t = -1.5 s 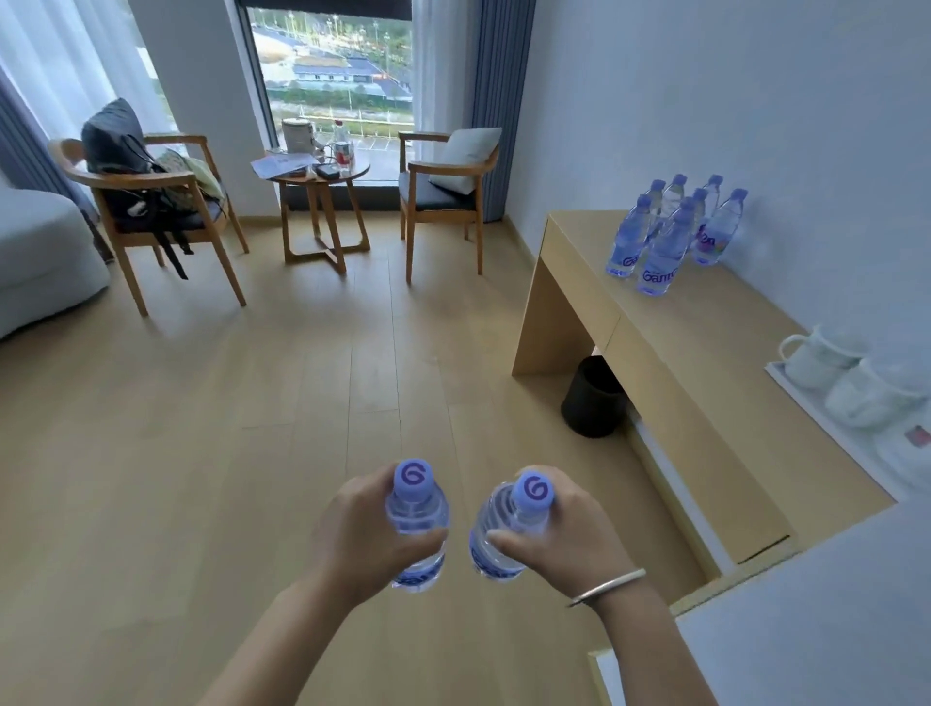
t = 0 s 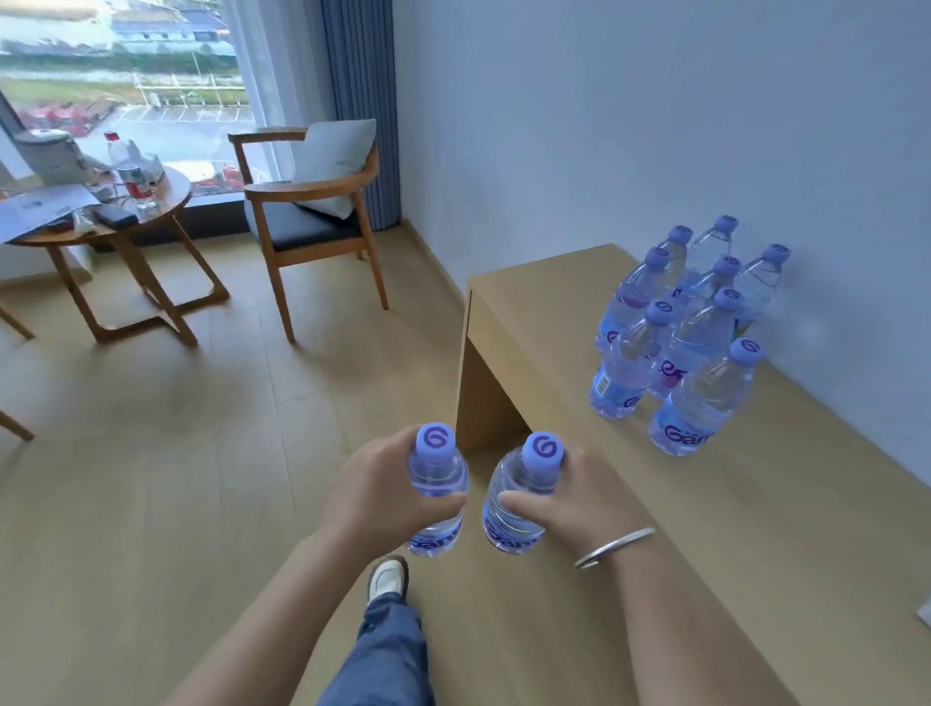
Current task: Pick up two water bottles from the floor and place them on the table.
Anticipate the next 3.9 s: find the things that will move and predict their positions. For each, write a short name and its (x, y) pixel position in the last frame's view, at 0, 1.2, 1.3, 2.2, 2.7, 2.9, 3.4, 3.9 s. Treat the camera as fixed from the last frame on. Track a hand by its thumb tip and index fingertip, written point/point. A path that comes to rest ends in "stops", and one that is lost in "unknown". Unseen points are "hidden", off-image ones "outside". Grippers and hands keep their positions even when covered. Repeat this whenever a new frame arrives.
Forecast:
clear water bottle with blue cap: (435, 491) (576, 297) (579, 297) (578, 316) (578, 316) hidden hidden hidden
clear water bottle with blue cap: (521, 493) (597, 315) (596, 315) (601, 316) (601, 316) hidden hidden hidden
left hand: (462, 499)/(457, 459) (586, 278)/(599, 261) (589, 279)/(603, 261) (545, 340)/(566, 339) (583, 531)/(615, 532) outside outside unknown
right hand: (500, 493)/(529, 474) (588, 291)/(606, 295) (585, 288)/(607, 292) (549, 346)/(589, 365) (548, 571)/(591, 637) outside outside unknown

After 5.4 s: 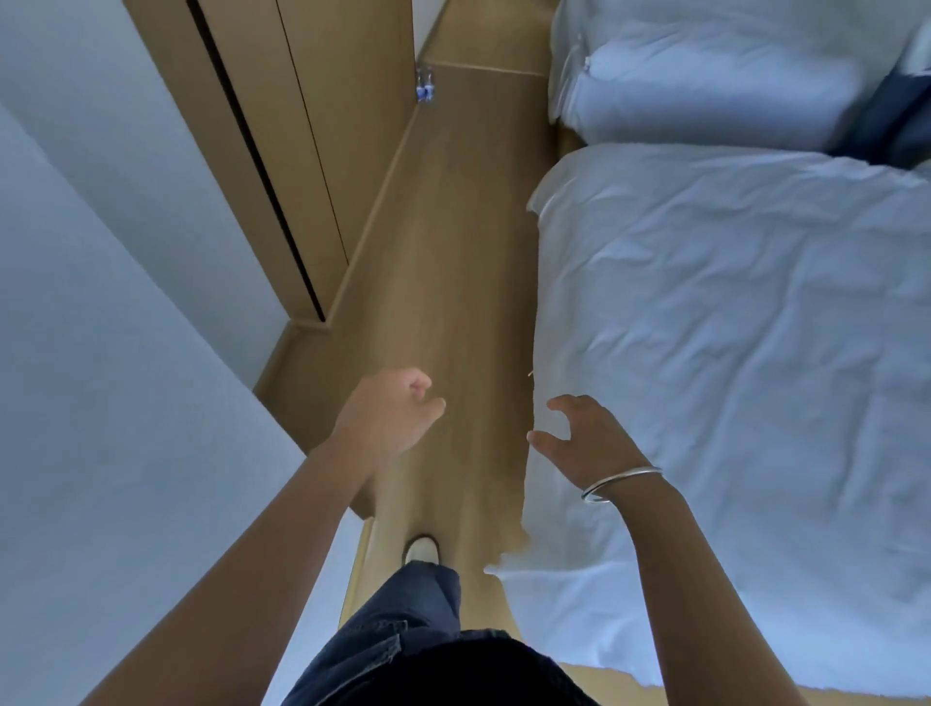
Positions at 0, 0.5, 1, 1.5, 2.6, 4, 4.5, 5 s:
left hand: (439, 395)/(432, 380) (434, 236)/(427, 235) (473, 130)/(462, 133) (473, 74)/(464, 78) outside outside outside outside
right hand: (530, 425)/(546, 396) (503, 268)/(520, 258) (539, 142)/(543, 138) (536, 83)/(538, 87) outside outside outside outside

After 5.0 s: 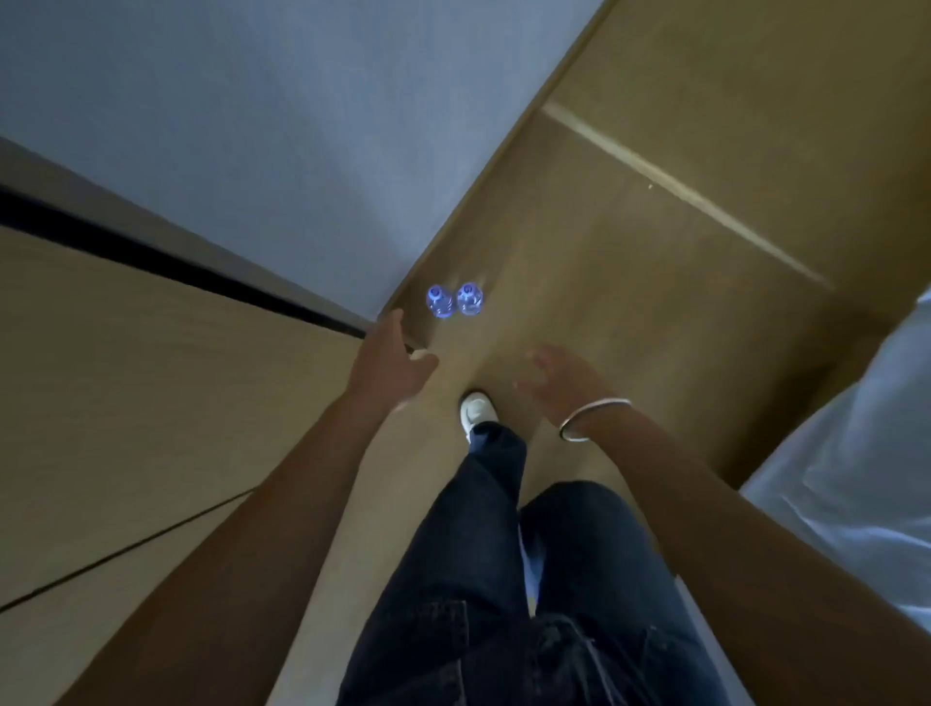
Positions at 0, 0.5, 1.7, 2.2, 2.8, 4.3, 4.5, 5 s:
clear water bottle with blue cap: (439, 301) (439, 301) (448, 324) (391, 385) outside outside outside outside
clear water bottle with blue cap: (470, 298) (470, 298) (485, 301) (475, 324) outside outside outside outside
left hand: (434, 352)/(398, 309) (446, 305)/(418, 282) (458, 321)/(438, 308) (399, 379)/(368, 362) outside unknown
right hand: (521, 377)/(527, 370) (497, 331)/(504, 308) (476, 302)/(484, 286) (459, 340)/(464, 307) outside outside outside outside

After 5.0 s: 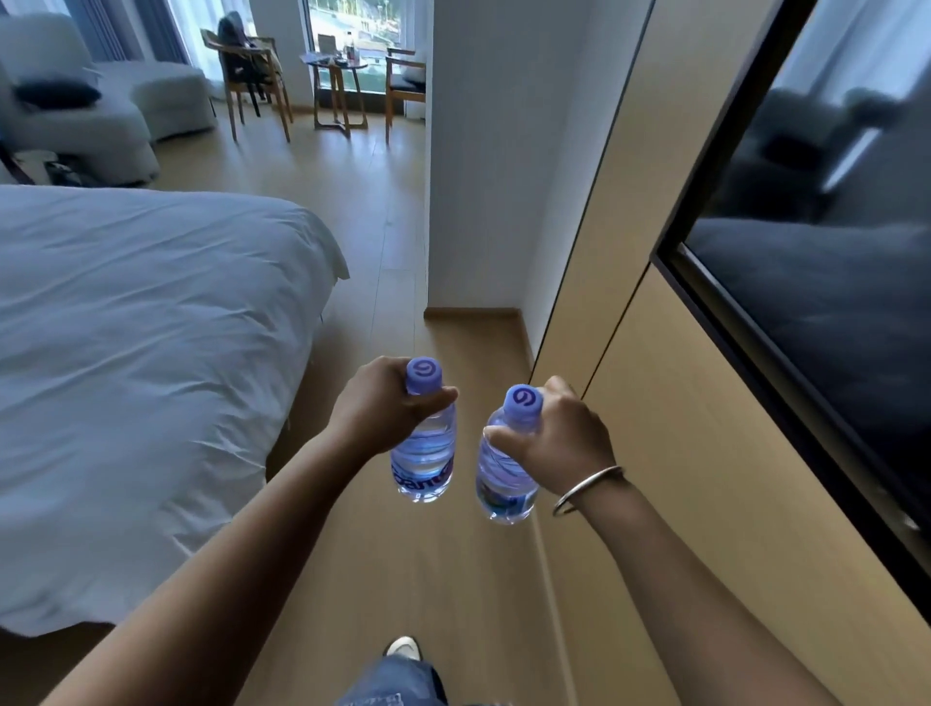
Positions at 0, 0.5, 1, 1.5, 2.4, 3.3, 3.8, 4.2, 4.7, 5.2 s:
clear water bottle with blue cap: (423, 432) (395, 313) (427, 207) (401, 167) (344, 115) (342, 90) (340, 69) (357, 65) (370, 56) (397, 47)
clear water bottle with blue cap: (509, 456) (461, 312) (470, 205) (434, 174) (371, 117) (360, 84) (361, 66) (373, 55) (386, 51) (411, 50)
left hand: (457, 386)/(437, 401) (420, 270)/(404, 283) (441, 174)/(431, 186) (411, 137)/(402, 147) (352, 93)/(343, 100) (346, 71)/(339, 80) (345, 54)/(340, 59) (363, 53)/(357, 56) (375, 47)/(369, 48) (403, 39)/(399, 41)
right hand: (487, 429)/(528, 430) (442, 286)/(467, 288) (455, 186)/(474, 186) (420, 155)/(434, 158) (362, 101)/(371, 105) (353, 73)/(361, 74) (356, 57)/(363, 55) (370, 48)/(376, 44) (385, 43)/(390, 40) (411, 41)/(415, 39)

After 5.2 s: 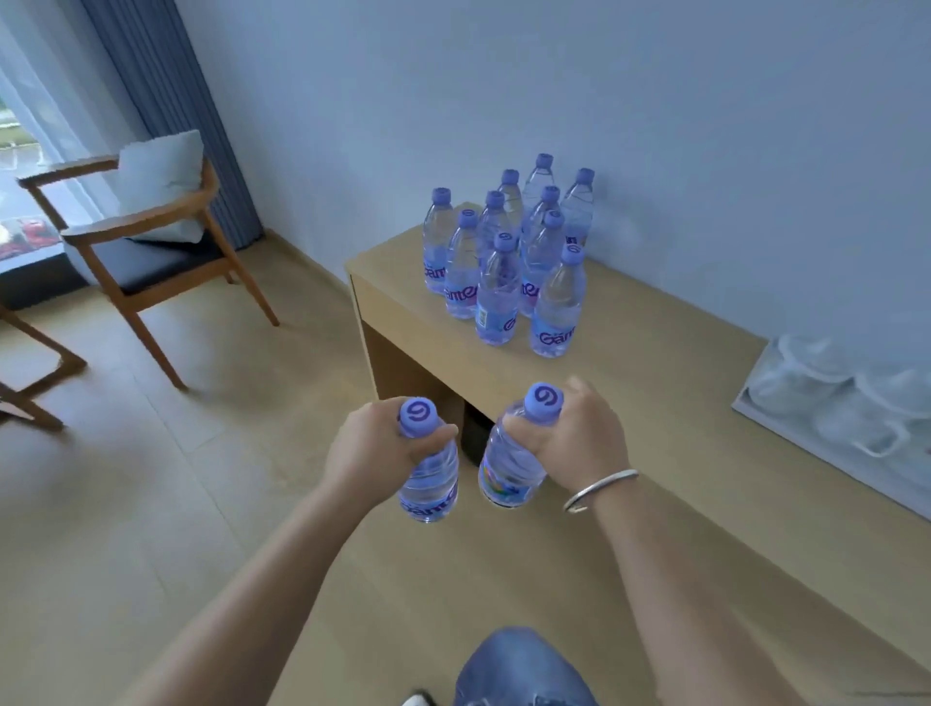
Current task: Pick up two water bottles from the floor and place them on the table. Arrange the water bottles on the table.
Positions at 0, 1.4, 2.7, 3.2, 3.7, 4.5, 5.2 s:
clear water bottle with blue cap: (426, 461) (634, 274) (625, 274) stops
clear water bottle with blue cap: (518, 447) (640, 248) stops
clear water bottle with blue cap: (498, 290) (498, 290) (500, 296) (561, 312) (628, 322) (646, 332) (646, 332)
clear water bottle with blue cap: (557, 301) (557, 301) (554, 301) (624, 314) (690, 294) (689, 278) (689, 278)
left hand: (452, 425)/(431, 437) (660, 247)/(641, 253) (507, 257)/(501, 251) (576, 270)/(562, 268) (654, 276)/(639, 269) (506, 206)/(505, 202) (448, 230)/(442, 204)
right hand: (508, 412)/(557, 418) (635, 229)/(663, 226) (560, 266)/(562, 261) (638, 280)/(645, 275) (706, 267)/(711, 264) (550, 187)/(547, 168) (451, 259)/(485, 245)

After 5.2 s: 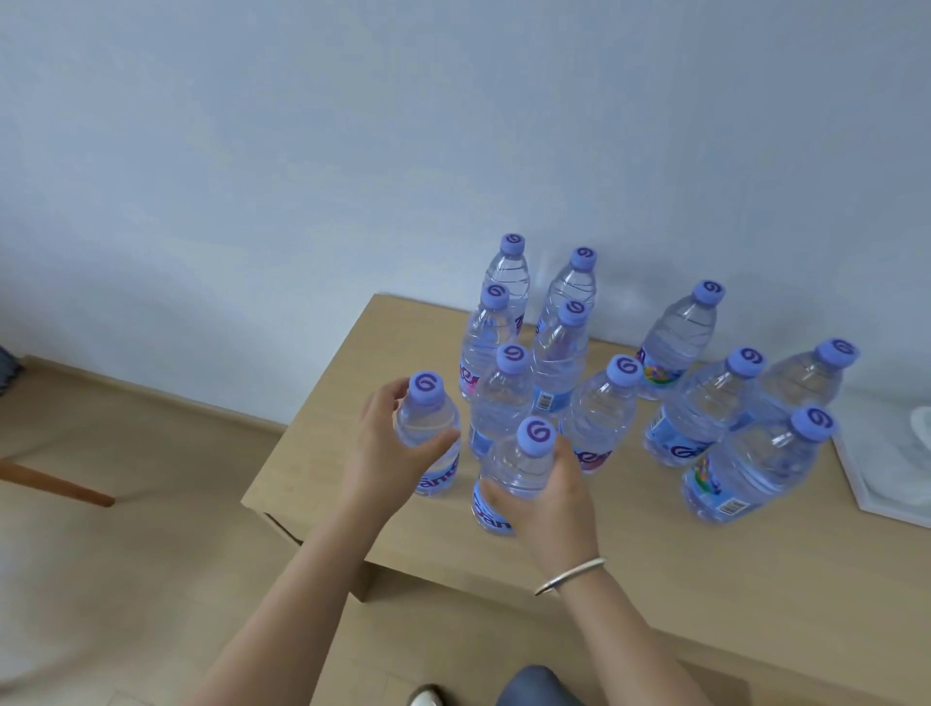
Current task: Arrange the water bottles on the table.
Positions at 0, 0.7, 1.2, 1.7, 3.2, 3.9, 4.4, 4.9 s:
clear water bottle with blue cap: (428, 434) (430, 433) (428, 432) (428, 436) (336, 237) (379, 257) (387, 268) (391, 266)
clear water bottle with blue cap: (514, 476) (608, 476) (610, 476) (610, 476) hidden hidden hidden hidden
left hand: (452, 429)/(416, 380) (463, 417)/(433, 395) (457, 427)/(429, 391) (410, 463)/(403, 420) (293, 302)/(320, 289) (383, 311)/(372, 286) (395, 312)/(382, 293) (398, 310)/(384, 292)
right hand: (479, 479)/(522, 432) (572, 482)/(619, 433) (478, 547)/(485, 501) (392, 455)/(430, 402) (319, 192)/(348, 188) (349, 232)/(364, 217) (363, 247)/(380, 225) (369, 247)/(393, 219)

